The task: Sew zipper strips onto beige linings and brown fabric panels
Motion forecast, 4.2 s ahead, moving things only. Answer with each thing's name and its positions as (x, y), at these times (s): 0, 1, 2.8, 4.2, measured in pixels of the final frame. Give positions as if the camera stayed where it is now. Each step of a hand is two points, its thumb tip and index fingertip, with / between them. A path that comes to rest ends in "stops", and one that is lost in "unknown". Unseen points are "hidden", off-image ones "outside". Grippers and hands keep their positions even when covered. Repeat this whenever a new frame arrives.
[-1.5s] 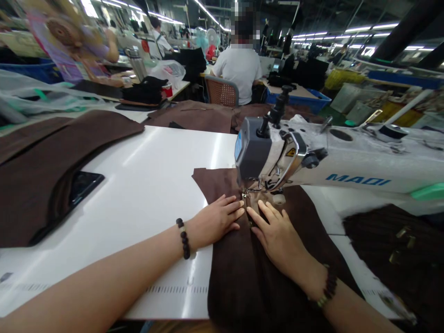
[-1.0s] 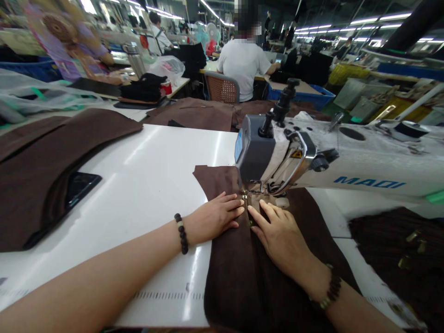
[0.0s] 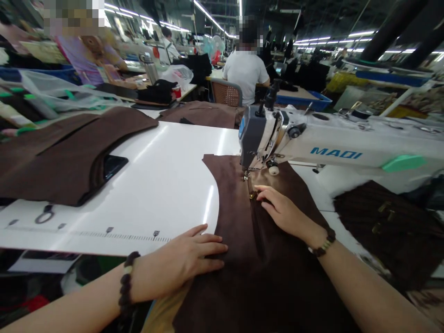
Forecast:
brown fabric panel with zipper: (262, 254) (285, 224) (255, 252) (255, 228)
left hand: (206, 268)/(227, 272) (260, 255)/(255, 258) (252, 223)/(247, 224) (252, 253)/(251, 221)
right hand: (265, 202)/(258, 204) (298, 267)/(282, 255) (272, 312)/(254, 263) (255, 206)/(251, 193)

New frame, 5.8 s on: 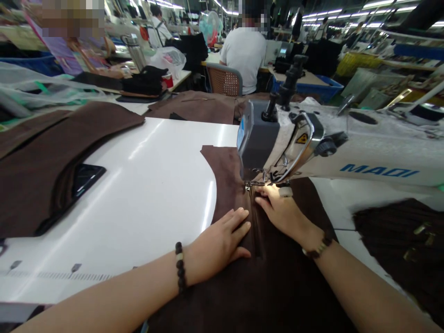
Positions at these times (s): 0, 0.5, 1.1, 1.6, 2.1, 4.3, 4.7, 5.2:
brown fabric panel with zipper: (260, 242) (261, 249) (260, 242) (261, 231) (260, 215) (259, 194) (280, 214) (278, 220)
left hand: (251, 256)/(250, 224) (253, 289)/(255, 250) (257, 294)/(257, 254) (254, 265)/(255, 237) (252, 240)/(255, 219) (247, 207)/(251, 198) (241, 202)/(242, 195) (252, 221)/(245, 196)
right hand: (259, 205)/(254, 194) (260, 230)/(255, 208) (261, 230)/(255, 208) (258, 214)/(254, 194) (256, 200)/(252, 190) (262, 186)/(257, 187) (264, 237)/(264, 219) (257, 210)/(252, 192)

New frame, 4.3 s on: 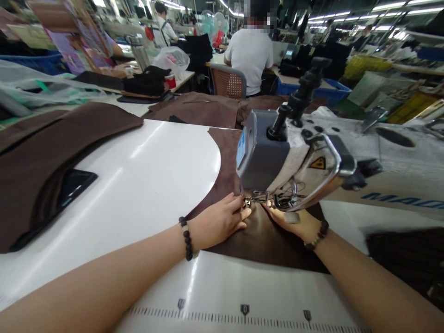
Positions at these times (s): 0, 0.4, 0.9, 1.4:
brown fabric panel with zipper: (260, 208) (283, 235) (282, 241) (277, 239)
left hand: (247, 225)/(251, 213) (241, 220)/(242, 211) (252, 240)/(245, 211) (252, 241)/(245, 210)
right hand: (264, 199)/(259, 199) (265, 261)/(266, 238) (258, 228)/(253, 207) (257, 228)/(253, 206)

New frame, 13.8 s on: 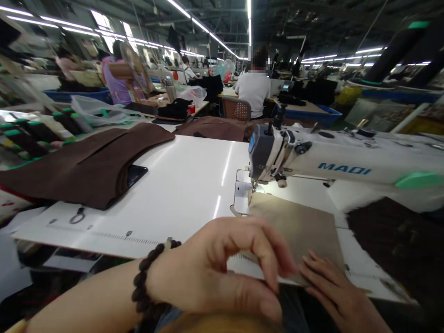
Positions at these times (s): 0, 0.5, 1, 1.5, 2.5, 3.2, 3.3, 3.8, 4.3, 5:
beige lining piece: hidden (294, 230) (293, 232) (293, 242) (280, 230) hidden hidden hidden hidden (285, 235)
brown zipper strip: hidden hidden hidden hidden hidden hidden hidden (402, 239) (435, 242) (257, 230)
left hand: (278, 306)/(266, 306) (256, 245)/(255, 250) (247, 237)/(248, 238) (252, 216)/(258, 208) (257, 283)/(272, 273) unknown

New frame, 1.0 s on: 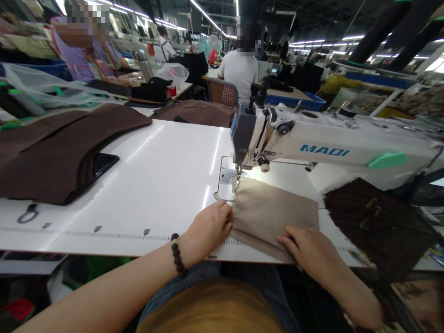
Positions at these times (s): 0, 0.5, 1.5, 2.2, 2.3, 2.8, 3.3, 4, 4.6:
beige lining piece: (274, 216) (274, 225) (261, 214) hidden hidden hidden hidden (266, 219) (266, 219)
brown zipper strip: hidden hidden hidden hidden hidden (367, 214) (394, 215) (240, 216) (244, 222)
left hand: (229, 223)/(231, 224) (236, 202)/(242, 194) (237, 267)/(253, 256) unknown
right hand: (282, 237)/(288, 245) (252, 226)/(239, 211) (244, 202)/(235, 189) (374, 247)/(355, 233) (387, 238)/(368, 226) (364, 222)/(350, 221) (411, 215)/(388, 205) (253, 228)/(239, 229) (245, 206)/(241, 192)

